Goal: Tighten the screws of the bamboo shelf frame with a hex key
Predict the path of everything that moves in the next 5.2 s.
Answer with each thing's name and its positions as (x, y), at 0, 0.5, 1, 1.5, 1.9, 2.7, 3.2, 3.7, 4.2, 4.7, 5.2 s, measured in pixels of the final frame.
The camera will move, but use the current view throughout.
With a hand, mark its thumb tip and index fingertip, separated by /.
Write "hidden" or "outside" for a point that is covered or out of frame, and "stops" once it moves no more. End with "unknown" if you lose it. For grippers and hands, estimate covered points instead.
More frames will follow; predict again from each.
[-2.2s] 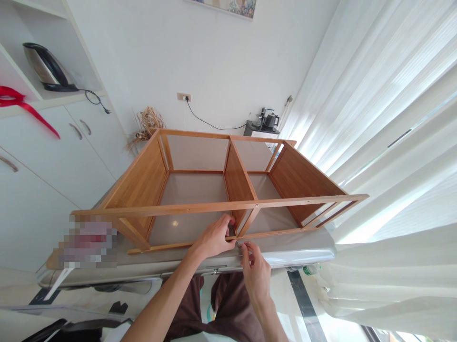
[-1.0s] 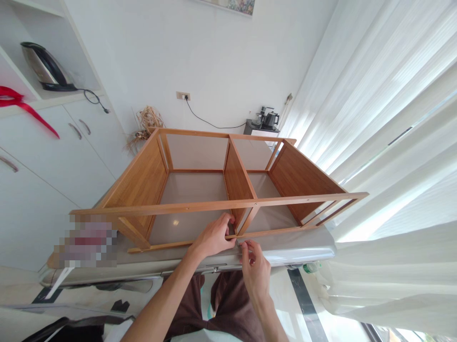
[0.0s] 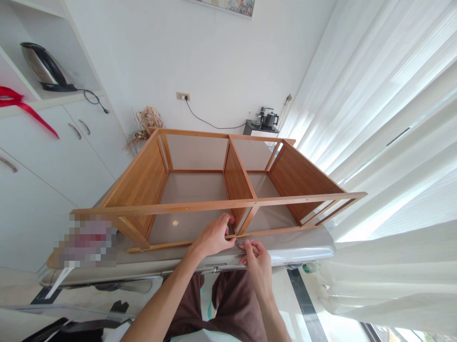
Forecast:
right hand: (247, 239)/(245, 247) (246, 242)/(245, 245) (243, 245)/(241, 244) (247, 239)/(245, 245) (247, 240)/(245, 246) (242, 246)/(241, 245) (246, 239)/(243, 247) (244, 245)/(242, 248) (241, 247)/(239, 247) (247, 240)/(245, 247) (245, 244)/(243, 247)

